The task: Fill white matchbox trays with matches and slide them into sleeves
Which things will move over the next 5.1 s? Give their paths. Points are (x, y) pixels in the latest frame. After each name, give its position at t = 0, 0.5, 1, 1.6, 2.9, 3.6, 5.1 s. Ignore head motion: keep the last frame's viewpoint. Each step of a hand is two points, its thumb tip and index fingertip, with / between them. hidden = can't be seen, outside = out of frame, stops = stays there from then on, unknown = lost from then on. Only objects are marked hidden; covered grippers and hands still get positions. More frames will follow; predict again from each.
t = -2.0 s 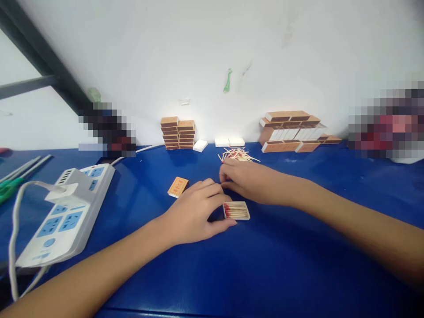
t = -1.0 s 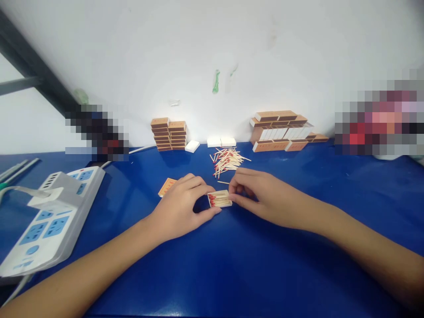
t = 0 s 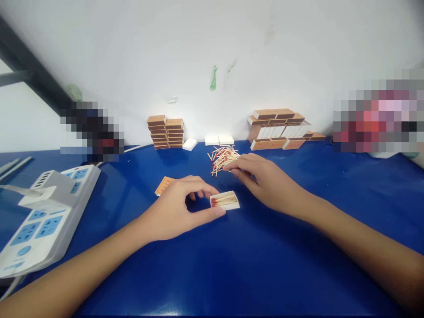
white matchbox tray: (225, 201) (218, 193) (218, 191) (224, 209) (224, 208) (224, 208) (217, 193)
left hand: (223, 211)/(221, 199) (217, 202)/(214, 190) (217, 202)/(215, 189) (224, 221)/(223, 206) (221, 220)/(222, 203) (223, 220)/(222, 204) (217, 201)/(214, 189)
right hand: (233, 170)/(223, 173) (219, 181)/(223, 185) (225, 174)/(227, 178) (222, 173)/(226, 175) (228, 171)/(235, 174) (233, 169)/(220, 166) (221, 187)/(223, 191)

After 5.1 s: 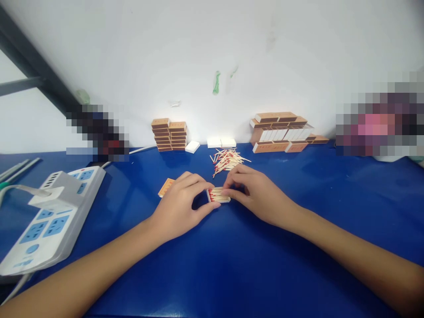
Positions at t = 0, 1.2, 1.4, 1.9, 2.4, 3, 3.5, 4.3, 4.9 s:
white matchbox tray: (219, 195) (221, 199) (221, 199) (222, 199) (216, 187) (220, 198) stops
left hand: (219, 203)/(216, 191) (220, 209)/(219, 197) (220, 208)/(219, 196) (220, 209)/(219, 197) (215, 196)/(211, 184) (220, 205)/(218, 194) stops
right hand: (223, 189)/(226, 193) (223, 173)/(218, 174) (225, 174)/(221, 178) (226, 167)/(221, 172) (223, 175)/(223, 182) (235, 175)/(237, 176) (226, 189)/(228, 194) (238, 173)/(241, 175) (225, 192)/(224, 195)

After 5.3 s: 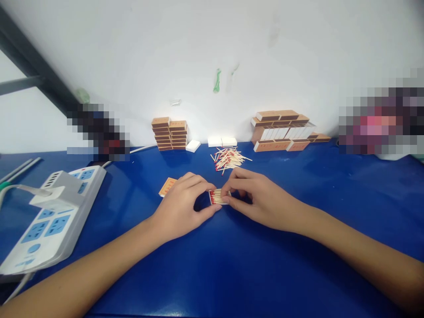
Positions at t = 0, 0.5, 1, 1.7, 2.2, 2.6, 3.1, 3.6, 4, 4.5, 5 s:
white matchbox tray: (220, 196) (221, 199) (222, 198) (219, 195) (219, 195) (222, 190) (225, 180) (224, 178) hidden hidden hidden
orange matchbox sleeve: (167, 186) (167, 186) (167, 186) (167, 186) (174, 185) (199, 189) (204, 182) (209, 180) (210, 170) (211, 171) (196, 138)
left hand: (221, 205)/(218, 193) (221, 207)/(219, 195) (221, 206)/(219, 194) (220, 204)/(217, 193) (181, 190)/(168, 187) (204, 199)/(209, 183) (206, 194)/(210, 175) (208, 195)/(211, 173) (209, 182)/(204, 163) (209, 184)/(206, 166) (193, 166)/(183, 149)
right hand: (226, 197)/(223, 199) (239, 170)/(233, 170) (230, 166)/(229, 170) (228, 191)/(226, 194) (227, 204)/(226, 193) (230, 198)/(221, 185) (231, 187)/(224, 175) (226, 186)/(220, 169) (233, 183)/(227, 156) (222, 193)/(213, 165) (201, 144)/(202, 135)

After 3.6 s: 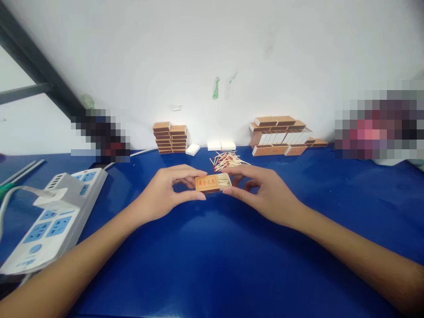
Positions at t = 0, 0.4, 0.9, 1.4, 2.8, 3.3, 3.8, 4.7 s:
orange matchbox sleeve: (207, 183) (209, 174) (209, 174) (196, 142) (177, 123) stops
orange matchbox sleeve: (314, 140) (314, 140) (314, 140) (314, 140) (319, 140) (312, 144) (268, 139) (187, 175)
left hand: (207, 197)/(210, 176) (208, 184)/(204, 166) (208, 187)/(206, 169) (193, 169)/(183, 153) (205, 191)/(207, 172) (207, 193)/(209, 173) (211, 193)/(208, 172) (185, 170)/(186, 168)
right hand: (224, 189)/(219, 172) (230, 186)/(226, 160) (220, 195)/(212, 168) (200, 148)/(202, 140) (318, 136)/(319, 139) (307, 138)/(311, 142) (281, 135)/(282, 144) (237, 141)/(235, 146)

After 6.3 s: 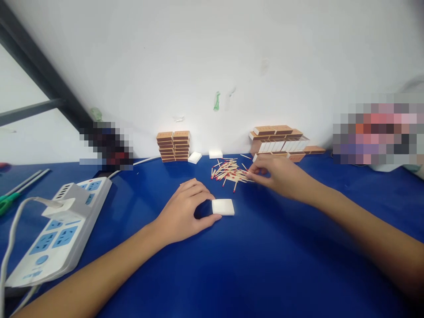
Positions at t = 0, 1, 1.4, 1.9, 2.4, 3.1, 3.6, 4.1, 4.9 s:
small bunch of red-tipped matches: (244, 175) (229, 208) (223, 213) (224, 214) (221, 214) (224, 213) (226, 216) stops
right hand: (246, 174)/(251, 179) (237, 210)/(239, 213) (232, 210)/(234, 214) (233, 209)/(234, 214) (228, 212)/(234, 218) (243, 199)/(247, 202) (238, 207)/(243, 212) (249, 186)/(251, 187) (241, 188)/(245, 192)

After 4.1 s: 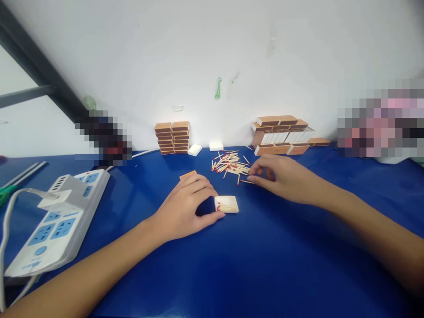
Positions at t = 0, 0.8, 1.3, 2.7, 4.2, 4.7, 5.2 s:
small bunch of red-tipped matches: hidden hidden hidden (234, 168) (233, 173) (240, 171) (228, 185)
left hand: (225, 214)/(221, 201) (225, 213)/(221, 200) (226, 213)/(222, 200) (226, 214)/(222, 201) (226, 214)/(223, 202) (224, 212)/(220, 199) (219, 194)/(217, 195)
right hand: (250, 178)/(253, 179) (242, 180)/(246, 184) (235, 188)/(236, 190) (234, 170)/(240, 169) (234, 173)/(240, 175) (242, 172)/(247, 175) (227, 187)/(233, 186)

